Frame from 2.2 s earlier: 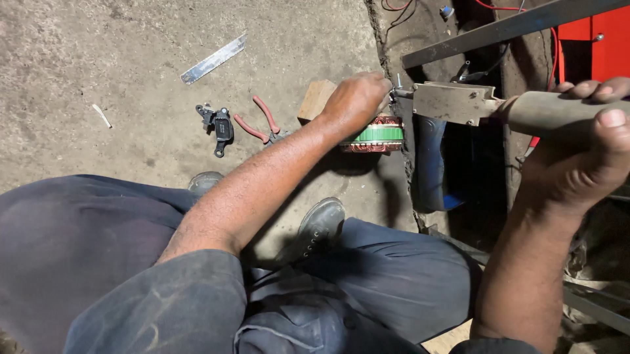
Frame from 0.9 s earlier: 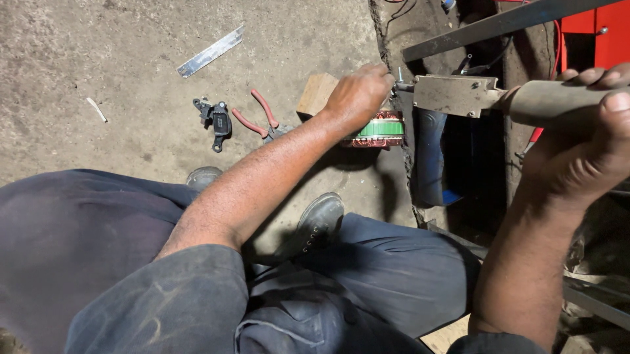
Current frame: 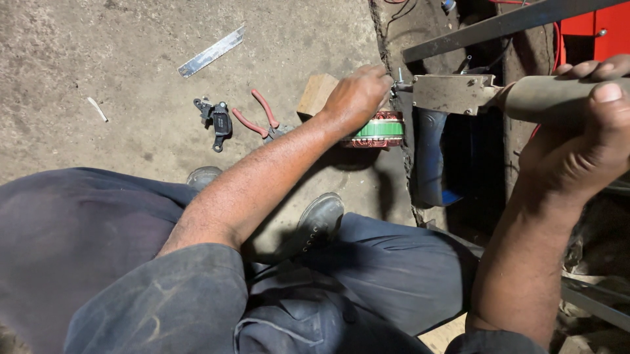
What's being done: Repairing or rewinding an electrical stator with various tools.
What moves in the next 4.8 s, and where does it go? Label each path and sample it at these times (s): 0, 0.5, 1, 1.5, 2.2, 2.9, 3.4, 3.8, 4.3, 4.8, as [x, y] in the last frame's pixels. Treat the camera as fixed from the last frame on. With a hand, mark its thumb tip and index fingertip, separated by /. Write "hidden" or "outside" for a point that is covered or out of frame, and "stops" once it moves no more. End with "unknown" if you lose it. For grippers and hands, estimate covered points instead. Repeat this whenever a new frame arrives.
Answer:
large soldering iron: [508, 98] [508, 99] [504, 96] [504, 97] [491, 97] [508, 95] [522, 92] [520, 82] [517, 84] [505, 78]
red-handled pliers: [266, 125] [266, 125] [266, 125] [266, 125] hidden hidden hidden hidden hidden [344, 46]
blue solder wire spool: hidden hidden hidden [297, 61] [279, 67] [286, 82] stops
left hand: [383, 91]/[378, 92] [382, 93]/[380, 89] [385, 96]/[383, 89] [299, 63]/[297, 61] [281, 75]/[277, 67] [279, 104]/[280, 100] [270, 113]/[267, 106] [272, 121]/[270, 110] [292, 126]/[288, 118] [340, 72]/[339, 51]
right hand: [600, 95]/[597, 81] [601, 101]/[599, 87] [594, 93]/[585, 88] [584, 93]/[598, 74] [561, 92]/[601, 75] [579, 91]/[576, 72] [600, 89]/[590, 62] [591, 77]/[584, 59] [601, 68]/[587, 49] [574, 72]/[564, 60]

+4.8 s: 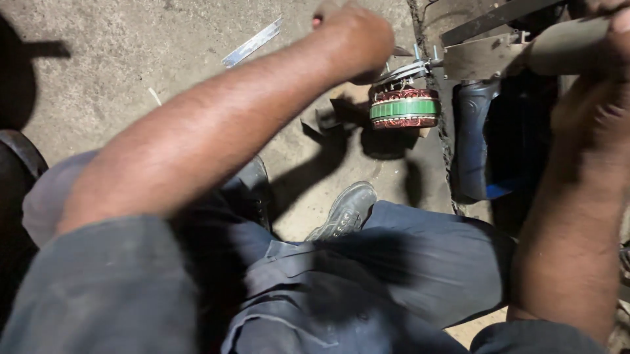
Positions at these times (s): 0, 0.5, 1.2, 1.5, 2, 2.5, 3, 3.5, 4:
red-handled pliers: [364, 37] [322, 29] [346, 41] [350, 40] hidden hidden hidden hidden hidden
left hand: [361, 63]/[361, 44] [388, 77]/[402, 42] [393, 75]/[392, 52] [400, 64]/[399, 54] [406, 70]/[402, 62] [398, 72]/[395, 71] [396, 76]/[394, 74] [384, 68]/[380, 63] [403, 85]/[401, 67]
right hand: [611, 38]/[600, 28] [622, 65]/[598, 40] [614, 51]/[598, 34] [607, 47]/[595, 29] [616, 51]/[600, 30] [618, 57]/[615, 32] [628, 49]/[615, 31] [626, 49]/[619, 38] [613, 51]/[606, 40]

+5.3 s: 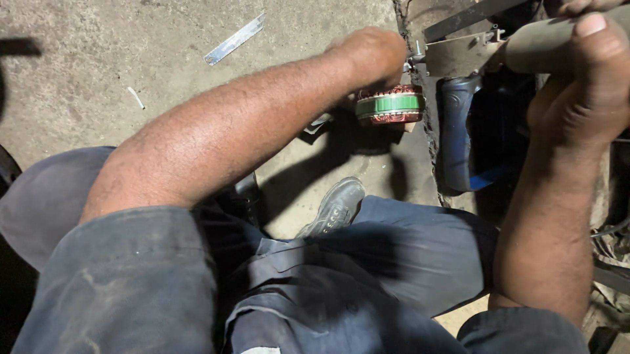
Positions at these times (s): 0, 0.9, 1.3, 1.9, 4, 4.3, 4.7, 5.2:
large soldering iron: [509, 52] [506, 51] [508, 50] [503, 53] hidden [523, 59] [505, 60] [494, 60]
red-handled pliers: hidden [366, 45] [336, 41] hidden [300, 125] stops
flat metal blade: [234, 40] [234, 40] [234, 40] [234, 40] [234, 40] [257, 28] outside [278, 22]
left hand: [385, 82]/[381, 74] [367, 69]/[370, 54] [373, 72]/[370, 52] [387, 71]/[393, 49] [285, 71]/[282, 65] [247, 52]/[241, 43] [308, 59]/[309, 42] [347, 76]/[349, 60]
right hand: [589, 34]/[574, 13] [571, 38]/[571, 20] [578, 38]/[587, 24] [576, 35]/[604, 3] unknown

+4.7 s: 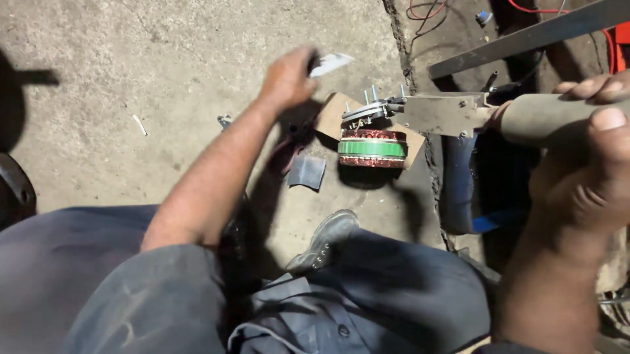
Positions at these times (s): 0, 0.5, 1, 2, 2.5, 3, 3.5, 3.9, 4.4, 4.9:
large soldering iron: [504, 118] [493, 118] [501, 103] [558, 103] [553, 114] [555, 109] [530, 104] [530, 106] [520, 102] [516, 113]
flat metal blade: [323, 67] [288, 104] [278, 104] [304, 91] [324, 83] [310, 90] [324, 86] [328, 75] [356, 77] [411, 94]
left hand: [305, 80]/[307, 63] [344, 102]/[347, 87] [348, 101]/[353, 87] [378, 110]/[387, 103] [370, 111]/[387, 109] [374, 114]/[382, 113] [375, 108]/[380, 109] [382, 111]/[385, 106] [385, 112]/[392, 109] [381, 115]/[382, 112]
right hand: [595, 132]/[601, 113] [601, 118]/[586, 105] [612, 100]/[604, 91] outside outside outside outside [629, 107]/outside [608, 101]/outside [602, 109]/outside

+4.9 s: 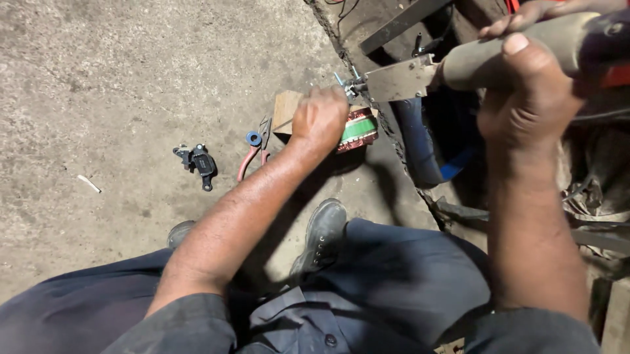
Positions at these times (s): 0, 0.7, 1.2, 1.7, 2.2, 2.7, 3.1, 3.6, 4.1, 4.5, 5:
large soldering iron: [447, 71] [450, 76] [444, 82] [449, 77] [449, 74] [444, 72] [445, 74] [430, 83] [458, 72] [442, 70] [434, 73]
flat metal blade: [344, 91] [335, 90] [333, 94] [336, 89] [330, 88] [334, 97] [309, 116] [310, 113] stops
left hand: [331, 106]/[331, 103] [336, 102]/[336, 91] [335, 106]/[325, 97] [334, 96]/[320, 101] [324, 95]/[328, 88] [315, 112]/[320, 108] [322, 105]/[323, 85] [322, 105]/[324, 98] [322, 101]/[326, 99] [322, 99]/[326, 92] [324, 101]/[326, 87]
right hand: [517, 45]/[553, 19] [523, 52]/[556, 27] [516, 64]/[552, 35] [527, 58]/[557, 27] [531, 56]/[560, 23] [522, 49]/[546, 18] [514, 54]/[553, 26] [487, 77]/[533, 46] [510, 71]/[541, 34] [494, 70]/[525, 34] [489, 61]/[523, 23]

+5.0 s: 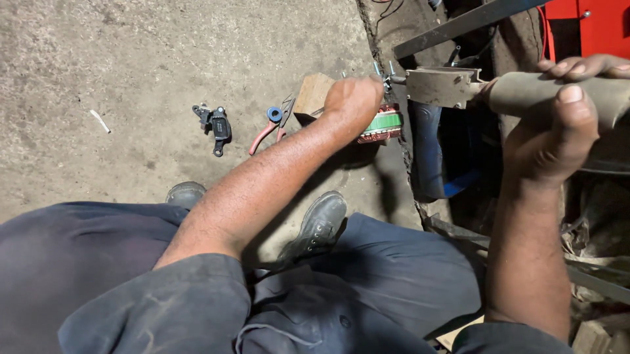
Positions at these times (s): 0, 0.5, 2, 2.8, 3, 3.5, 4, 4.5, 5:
large soldering iron: [492, 92] [480, 80] [497, 100] [496, 82] [487, 85] [485, 84] [489, 82] [505, 71] [495, 74]
flat metal blade: [345, 100] [345, 90] [368, 87] [372, 83] [371, 83] [368, 86] [364, 86] [253, 72] [247, 114]
left hand: [364, 97]/[369, 83] [364, 92]/[366, 82] [364, 94]/[352, 93] [374, 89]/[368, 85] [368, 87]/[373, 82] [363, 91]/[358, 91] [366, 90]/[361, 84] [250, 77]/[248, 79] [276, 113]/[274, 107]
right hand: [552, 93]/[593, 66] [549, 74]/[589, 54] [583, 105]/[587, 73] [591, 75]/[582, 63] [582, 79]/[576, 58] [572, 74]/[569, 59] [583, 70]/[569, 60] [590, 84]/[537, 66] [598, 75]/[562, 55]

